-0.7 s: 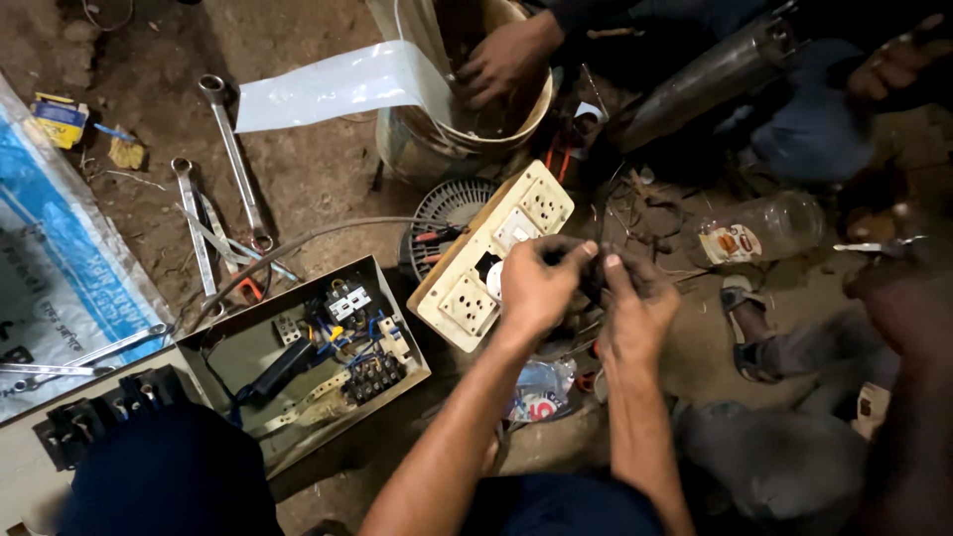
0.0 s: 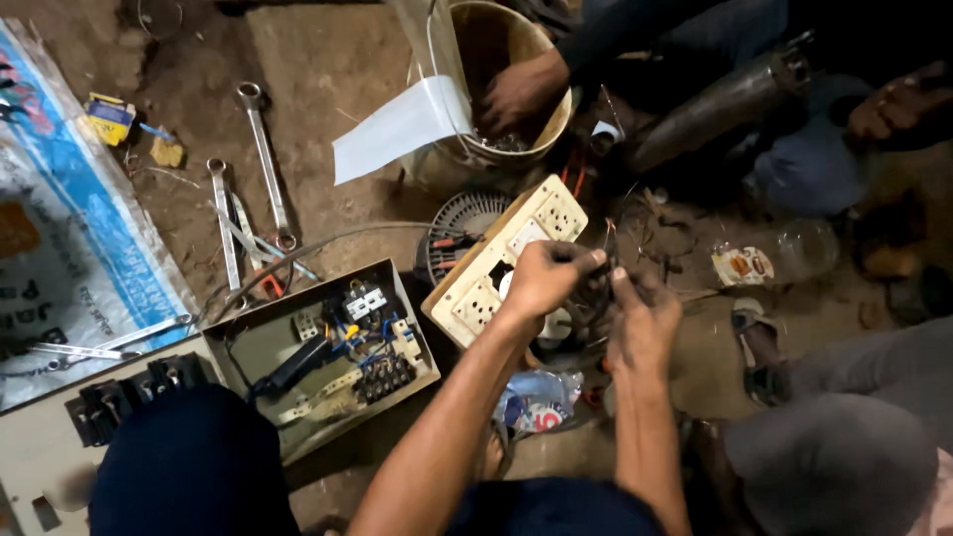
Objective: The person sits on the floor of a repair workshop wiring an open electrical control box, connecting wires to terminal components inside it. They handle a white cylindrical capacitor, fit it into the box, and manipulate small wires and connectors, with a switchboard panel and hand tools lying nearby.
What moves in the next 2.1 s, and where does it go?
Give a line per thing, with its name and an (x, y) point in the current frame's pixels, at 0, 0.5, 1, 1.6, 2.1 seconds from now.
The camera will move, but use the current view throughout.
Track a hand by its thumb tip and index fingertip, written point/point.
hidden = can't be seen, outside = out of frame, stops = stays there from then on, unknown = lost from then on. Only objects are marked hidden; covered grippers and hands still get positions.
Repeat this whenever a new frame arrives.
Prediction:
white cylindrical capacitor with black leads: (555, 328) (561, 314) (599, 334) (471, 277) (447, 294)
left hand: (599, 254)/(601, 266) (595, 258)/(595, 259) (425, 277)/(422, 263) (467, 316)/(450, 248) (449, 318)/(431, 274)
right hand: (618, 272)/(618, 267) (626, 264)/(623, 256) (651, 273)/(649, 261) (505, 174)/(503, 168) (526, 207)/(521, 199)

